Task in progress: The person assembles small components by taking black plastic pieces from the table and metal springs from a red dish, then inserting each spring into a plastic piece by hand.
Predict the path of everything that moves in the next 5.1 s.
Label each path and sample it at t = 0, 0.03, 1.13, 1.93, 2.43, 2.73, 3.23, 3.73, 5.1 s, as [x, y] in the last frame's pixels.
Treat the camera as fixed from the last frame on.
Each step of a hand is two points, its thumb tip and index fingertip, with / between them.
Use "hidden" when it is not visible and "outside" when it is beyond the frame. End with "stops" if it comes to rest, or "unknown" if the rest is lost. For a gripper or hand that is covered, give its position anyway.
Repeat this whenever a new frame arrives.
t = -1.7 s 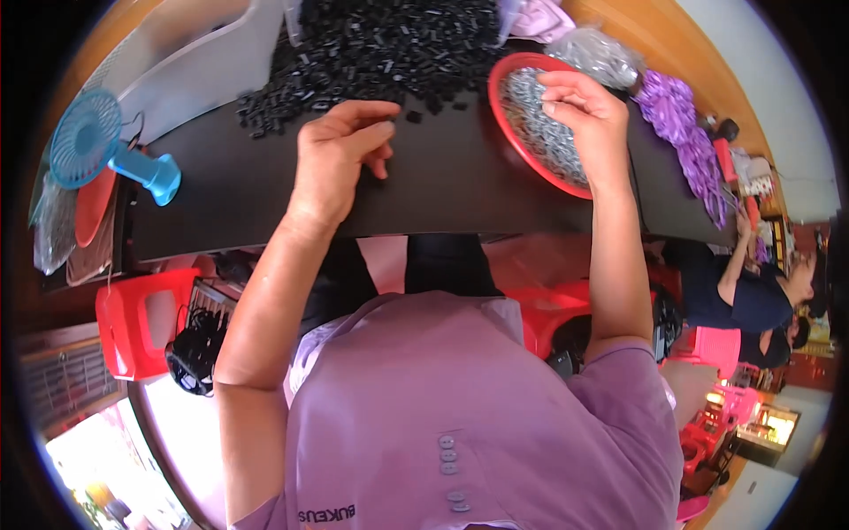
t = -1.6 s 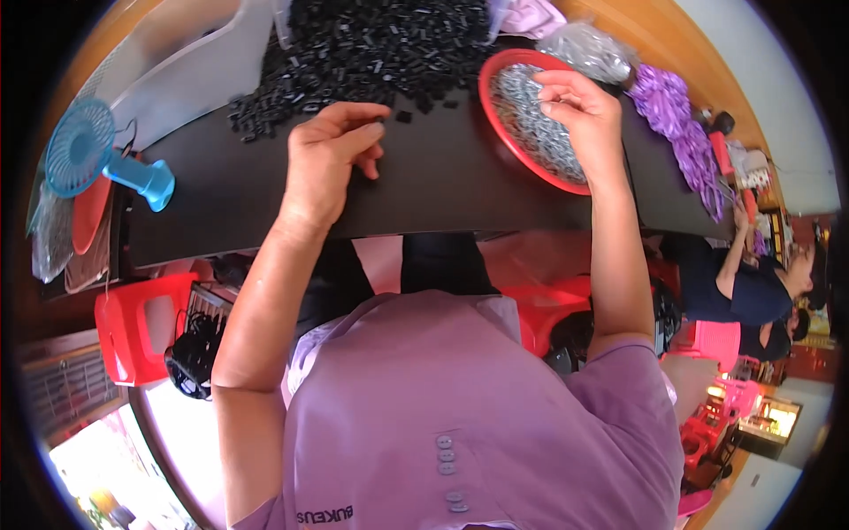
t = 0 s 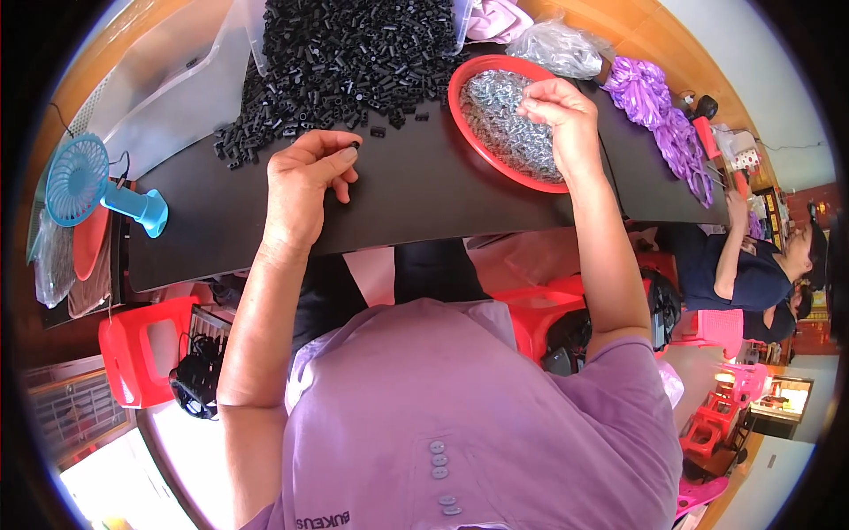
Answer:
black plastic piece: [354, 146] [354, 146] [357, 141] [354, 136] [350, 132] [348, 135] [364, 148] [369, 152] [402, 180]
small metal spring: [519, 110] [519, 109] [377, 116] [358, 135] hidden hidden hidden hidden hidden
left hand: [351, 150]/[357, 141] [351, 150]/[357, 141] [353, 145]/[357, 138] [351, 139]/[349, 117] [346, 138]/[354, 127] [345, 138]/[353, 131] [361, 155]/[368, 146] [364, 159]/[373, 150] [393, 188]/[407, 180]
right hand: [528, 101]/[526, 95] [530, 100]/[528, 94] [387, 117]/[378, 100] [365, 141]/[364, 129] [408, 88]/[413, 84] [387, 106]/[372, 103] [387, 100]/[379, 93] [370, 112]/[367, 106] [349, 112]/[332, 103]

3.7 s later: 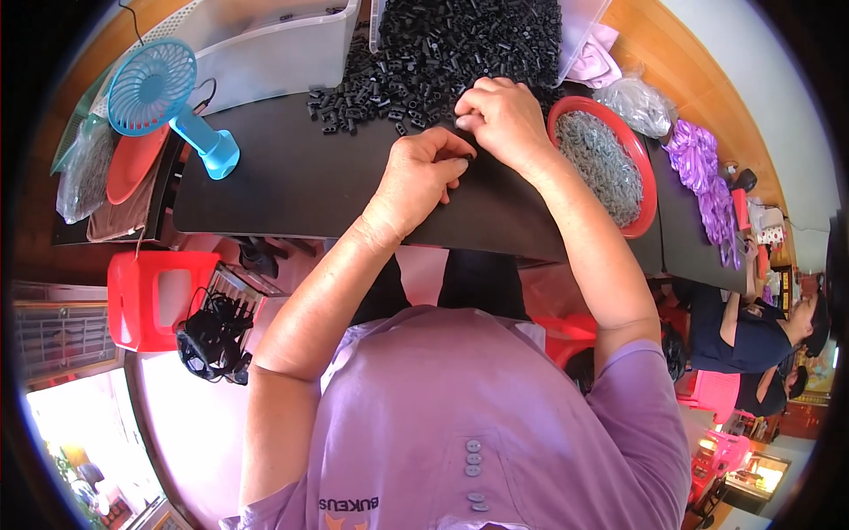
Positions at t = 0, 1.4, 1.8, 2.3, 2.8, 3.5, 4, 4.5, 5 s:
black plastic piece: [468, 158] [496, 193] [496, 193] [495, 193] [427, 182] [413, 130] [424, 158] [422, 165] [419, 159]
left hand: [463, 163]/[472, 157] [488, 198]/[500, 194] unknown
right hand: [468, 120]/[466, 113] [448, 113]/[435, 100] [438, 100]/[425, 90] [454, 111]/[446, 105] [441, 122]/[436, 119] [466, 117]/[456, 113] [501, 159]/[497, 151] [487, 144]/[480, 135] [476, 155]/[478, 151]

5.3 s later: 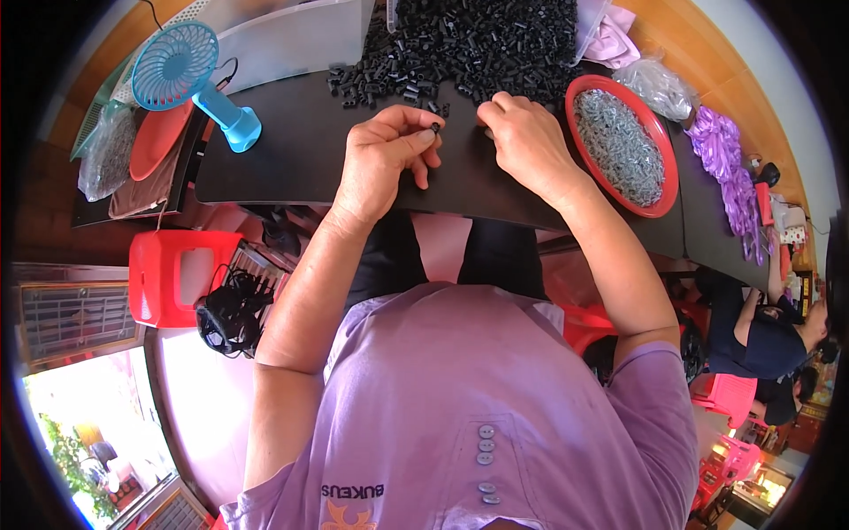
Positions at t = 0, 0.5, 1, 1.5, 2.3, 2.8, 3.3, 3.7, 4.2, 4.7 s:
black plastic piece: [435, 129] [437, 132] [438, 128] [453, 105] [453, 111] [454, 114] [456, 118] [455, 114] [453, 106] [462, 116]
black plastic plunger: hidden [551, 96] [508, 91] [462, 89] [454, 103] [455, 105] [454, 109] [455, 106] [452, 100] [461, 107]
left hand: [430, 131]/[439, 124] [431, 135]/[441, 128] [434, 130]/[442, 124] [450, 105]/[456, 103] unknown
right hand: [495, 130]/[491, 121] [553, 101]/[542, 89] [493, 129]/[491, 120] [470, 87]/[460, 80] [460, 101]/[455, 93] [465, 101]/[460, 89] [463, 108]/[460, 102] [463, 109]/[461, 104] [456, 130]/[454, 95] [470, 124]/[463, 96]

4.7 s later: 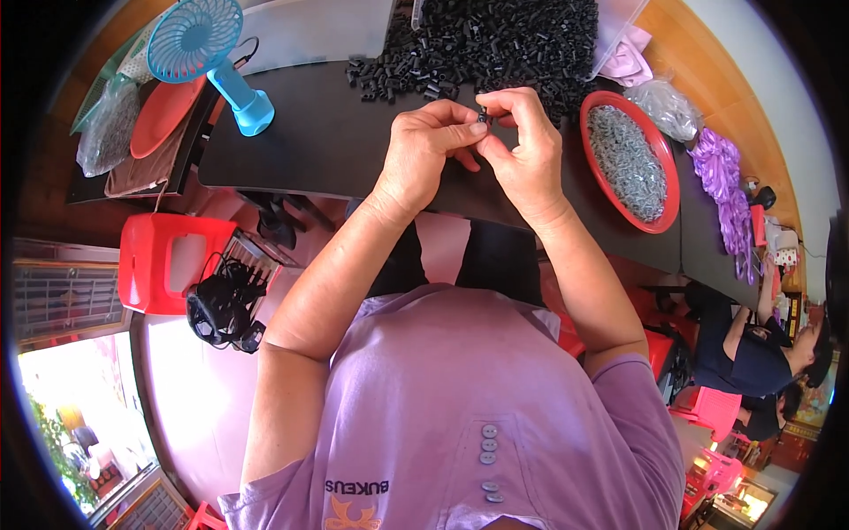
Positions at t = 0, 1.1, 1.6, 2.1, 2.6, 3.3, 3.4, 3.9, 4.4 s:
black plastic piece: [483, 121] [482, 123] [496, 134] [496, 139] [493, 139] hidden hidden hidden hidden
black plastic plunger: [483, 111] [482, 115] [498, 124] [499, 131] [496, 132] hidden hidden hidden hidden
left hand: [477, 123]/[481, 125] [478, 125]/[478, 131] [471, 120]/[480, 128] [474, 126]/[484, 132] [473, 126]/[485, 131] [460, 114]/[470, 121] [457, 117]/[464, 122] [467, 114]/[467, 109] [475, 119]/[472, 114]
right hand: [489, 130]/[488, 101] [482, 138]/[484, 108] [479, 138]/[497, 111] [480, 142]/[500, 126] [485, 140]/[500, 124] [488, 75]/[496, 70] [475, 1]/outside [568, 65]/[573, 54] [606, 159]/[612, 155]

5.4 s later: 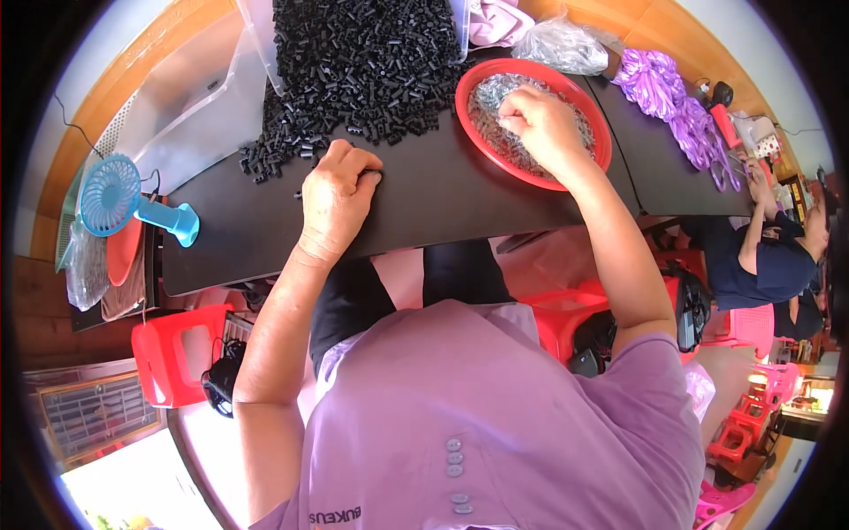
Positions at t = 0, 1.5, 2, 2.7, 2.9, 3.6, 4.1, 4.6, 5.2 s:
black plastic piece: hidden hidden [374, 169] [355, 142] [355, 141] [352, 139] [351, 147] hidden hidden
small metal spring: hidden [351, 132] [387, 136] [354, 137] [353, 134] hidden hidden hidden hidden
left hand: [371, 175]/[372, 167] [352, 142]/[351, 145] [368, 169]/[370, 161] [348, 144]/[355, 136] [348, 146]/[355, 137] [342, 144]/[350, 139] [335, 143]/[346, 140] [357, 148]/[364, 151] [347, 210]/[337, 203]
right hand: [505, 121]/[510, 114] [355, 135]/[366, 150] [394, 131]/[395, 137] [357, 130]/[363, 135] [360, 129]/[364, 133] [357, 153]/[356, 130] [358, 152]/[351, 136] [369, 161]/[361, 143] [288, 151]/[278, 143]

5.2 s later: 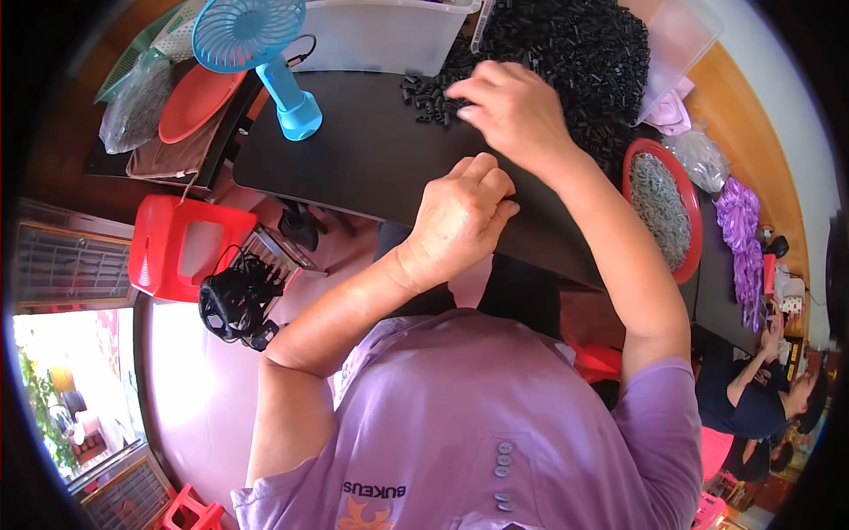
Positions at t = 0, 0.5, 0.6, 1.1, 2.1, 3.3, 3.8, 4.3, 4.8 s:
black plastic piece: hidden hidden hidden [504, 207] [526, 209] [518, 211] [514, 212] [513, 210] [518, 206]
black plastic piece: hidden hidden hidden hidden [544, 137] [627, 160] hidden hidden hidden
left hand: [510, 206]/[507, 196] [501, 205]/[503, 192] [504, 203]/[506, 190] [500, 213]/[498, 201] [523, 216]/[523, 204] [515, 219]/[517, 208] [509, 218]/[512, 209] [508, 216]/[510, 207] [512, 213]/[513, 203]
right hand: [468, 112]/[463, 98] [484, 120]/[470, 101] [501, 115]/[490, 94] [531, 125]/[524, 117] [552, 146]/[548, 132] [634, 169]/[635, 166] [692, 151]/[690, 146] [688, 151]/[687, 141] [698, 161]/[694, 154]

